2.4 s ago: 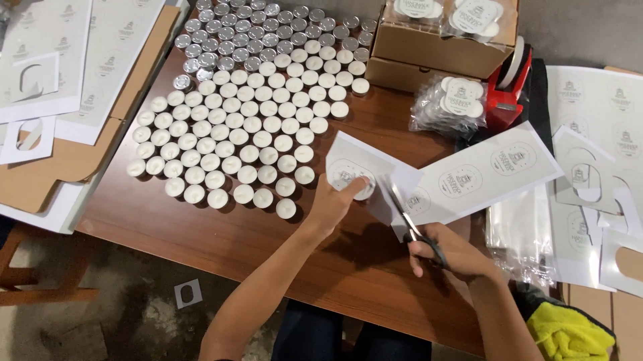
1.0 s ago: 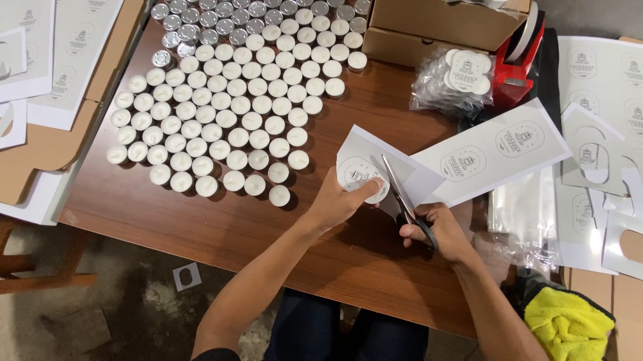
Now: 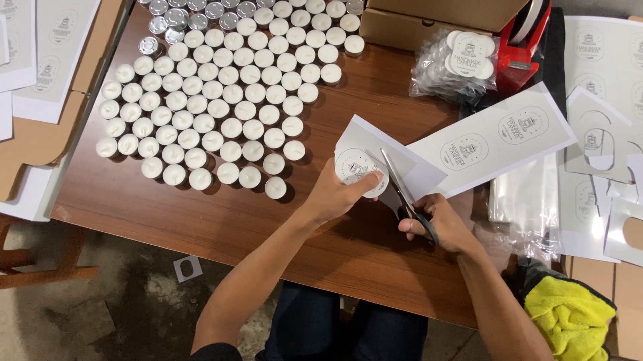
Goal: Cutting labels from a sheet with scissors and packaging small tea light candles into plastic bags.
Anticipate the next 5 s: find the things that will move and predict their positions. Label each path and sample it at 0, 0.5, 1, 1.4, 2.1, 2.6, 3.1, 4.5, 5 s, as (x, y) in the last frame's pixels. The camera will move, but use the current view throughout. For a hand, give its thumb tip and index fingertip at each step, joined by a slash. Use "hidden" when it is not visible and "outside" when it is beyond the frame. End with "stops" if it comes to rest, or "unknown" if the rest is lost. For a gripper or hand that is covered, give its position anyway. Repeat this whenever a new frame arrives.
left hand: (381, 177)/(385, 175) (378, 177)/(381, 173) (384, 172)/(385, 177) (386, 166)/(382, 181) (379, 170)/(380, 180) (383, 172)/(384, 184) (385, 171)/(384, 184) (378, 162)/(375, 188) (379, 163)/(382, 192)
right hand: (396, 221)/(409, 209) (396, 226)/(410, 224) (385, 225)/(402, 231) (387, 224)/(404, 231) (395, 226)/(414, 232) (392, 227)/(410, 230) (391, 223)/(409, 227) (392, 221)/(394, 200) (388, 221)/(406, 234)

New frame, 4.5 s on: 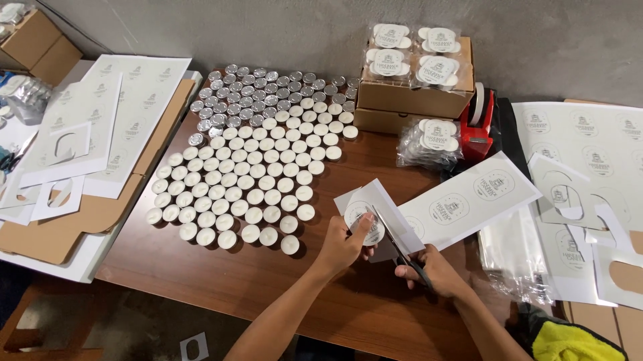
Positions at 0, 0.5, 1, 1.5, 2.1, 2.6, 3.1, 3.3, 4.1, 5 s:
black-handled scissors: (400, 253) (400, 253) (401, 253) (402, 254) (424, 256) (404, 257) (456, 230) (437, 230) (417, 265) (404, 257)
oval printed candle labels: (364, 223) (365, 224) (365, 225) (363, 226) (351, 220) (359, 224) (364, 227) (375, 235) (369, 228) (372, 231)
square piece of label paper: (388, 218) (388, 218) (388, 218) (388, 219) (371, 219) (375, 224) (379, 229) (390, 237) (386, 234) (390, 230)
left hand: (374, 216)/(374, 238) (375, 217)/(380, 241) (374, 217)/(380, 241) (373, 217)/(379, 238) (355, 208)/(366, 228) (369, 213)/(373, 235) (367, 218)/(361, 239) (379, 228)/(369, 251) (377, 219)/(382, 240) (379, 220)/(384, 241)
right hand: (393, 271)/(395, 254) (388, 268)/(407, 281) (384, 268)/(407, 282) (391, 271)/(410, 278) (420, 274)/(435, 287) (395, 273)/(407, 287) (474, 254)/(450, 271) (442, 250)/(422, 267) (409, 285)/(428, 299) (394, 270)/(409, 288)

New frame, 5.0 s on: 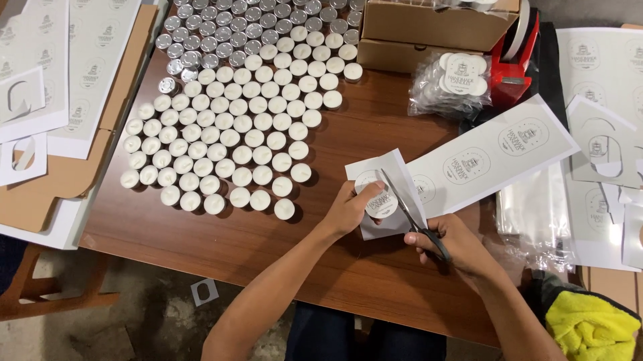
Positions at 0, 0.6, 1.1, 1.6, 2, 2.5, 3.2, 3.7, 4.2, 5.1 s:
black-handled scissors: (413, 223) (413, 224) (413, 224) (412, 225) (412, 225) (413, 226) (413, 225) (412, 223) (426, 229) (418, 225)
oval printed candle labels: (377, 196) (377, 196) (377, 198) (378, 197) (377, 198) (376, 200) (379, 204) (378, 204) (357, 186) (378, 210)
square piece of label paper: (398, 195) (398, 193) (401, 193) (400, 192) (399, 192) (400, 193) (401, 192) (399, 191) (381, 181) (398, 207)
left hand: (386, 183)/(391, 207) (387, 185)/(392, 205) (386, 187)/(391, 207) (387, 185)/(393, 206) (386, 185)/(391, 206) (385, 187)/(391, 207) (388, 189)/(394, 214) (387, 191)/(393, 215) (365, 175)/(363, 197) (390, 199)/(386, 216)
right hand: (401, 238)/(416, 256) (398, 239)/(413, 254) (399, 238)/(413, 255) (397, 239)/(415, 254) (397, 241)/(415, 257) (400, 241)/(417, 255) (399, 244)/(416, 258) (398, 241)/(416, 257) (434, 264)/(450, 268) (407, 249)/(423, 260)

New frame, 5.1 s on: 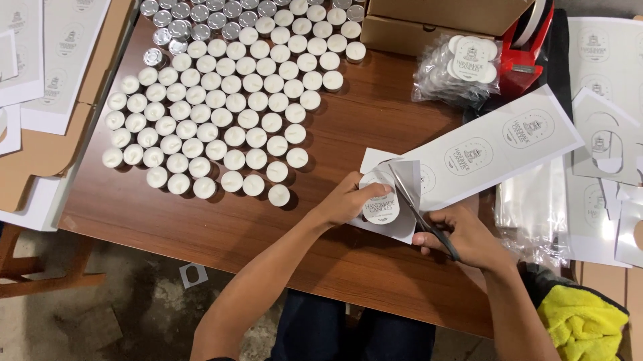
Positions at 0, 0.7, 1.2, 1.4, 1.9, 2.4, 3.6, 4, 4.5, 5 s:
oval printed candle labels: (379, 200) (379, 209) (381, 210) (382, 209) (389, 195) (384, 196) (381, 198) (379, 202) (377, 203) (381, 186)
left hand: (391, 188)/(387, 206) (393, 200)/(381, 219) (394, 201)/(384, 222) (394, 200)/(382, 219) (395, 176)/(387, 202) (394, 176)/(381, 202) (392, 181)/(386, 200) (391, 185)/(386, 203) (388, 188)/(386, 204) (408, 173)/(401, 189)
right hand: (406, 241)/(421, 251) (407, 246)/(433, 246) (406, 245)/(434, 245) (404, 243)/(429, 247) (402, 230)/(423, 240) (403, 233)/(421, 243) (408, 238)/(428, 244) (410, 240)/(429, 244) (410, 243)/(435, 245) (396, 227)/(423, 236)

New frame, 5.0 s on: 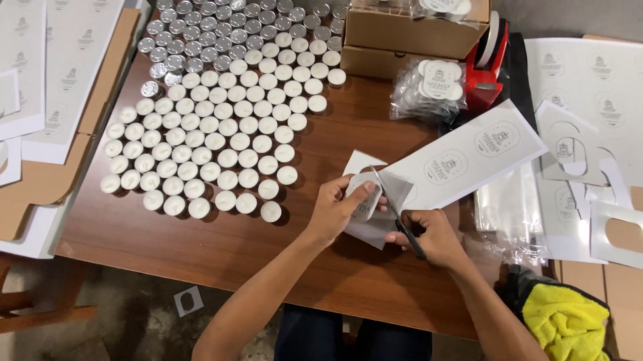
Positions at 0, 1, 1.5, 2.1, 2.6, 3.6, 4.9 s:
black-handled scissors: (399, 218) (389, 226) (388, 223) (383, 221) (391, 224) (393, 227) (437, 220)
oval printed candle labels: (363, 197) (357, 206) (358, 207) (359, 210) (357, 214) (349, 217) (331, 169)
square piece of label paper: (384, 199) (373, 197) (373, 197) (370, 198) (365, 201) (354, 215) (354, 215)
left hand: (386, 183)/(381, 199) (373, 196)/(372, 205) (373, 197)/(372, 205) (376, 202)/(377, 209) (375, 207)/(375, 214) (367, 214)/(368, 218) (330, 157)/(343, 163)
right hand: (383, 237)/(408, 244) (390, 250)/(410, 252) (390, 249)/(409, 251) (383, 251)/(404, 252) (395, 250)/(413, 249) (395, 256)/(420, 253) (441, 236)/(445, 205)

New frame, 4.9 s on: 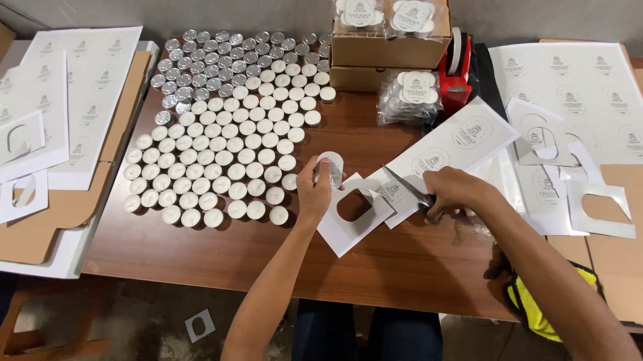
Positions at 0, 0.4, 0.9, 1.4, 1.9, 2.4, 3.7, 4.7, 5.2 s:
black-handled scissors: (420, 196) (519, 201) (519, 201) (519, 201) (519, 201) (519, 201) (505, 181) stops
oval printed candle labels: (329, 170) (327, 170) (335, 173) (344, 178) (344, 177) (345, 177) (363, 183) (365, 177) (365, 176)
square piece of label paper: (352, 215) (353, 213) (411, 204) (565, 186) (564, 179) stops
long strip of printed labels: (440, 158) (440, 158) (440, 158) (440, 158) (445, 157) outside (625, 194) stops
left hand: (327, 160)/(339, 165) (324, 160)/(337, 164) (333, 162)/(343, 167) (347, 171)/(348, 169) (345, 168)/(345, 168) (346, 170)/(346, 170) (354, 171)/(350, 167) (356, 175)/(356, 166) (358, 178)/(357, 170)
right hand: (434, 225)/(435, 197) (385, 208)/(401, 198) (464, 189)/(465, 168) (605, 172)/(642, 172) (502, 138)/(511, 139) outside (483, 179)/(493, 180) unknown

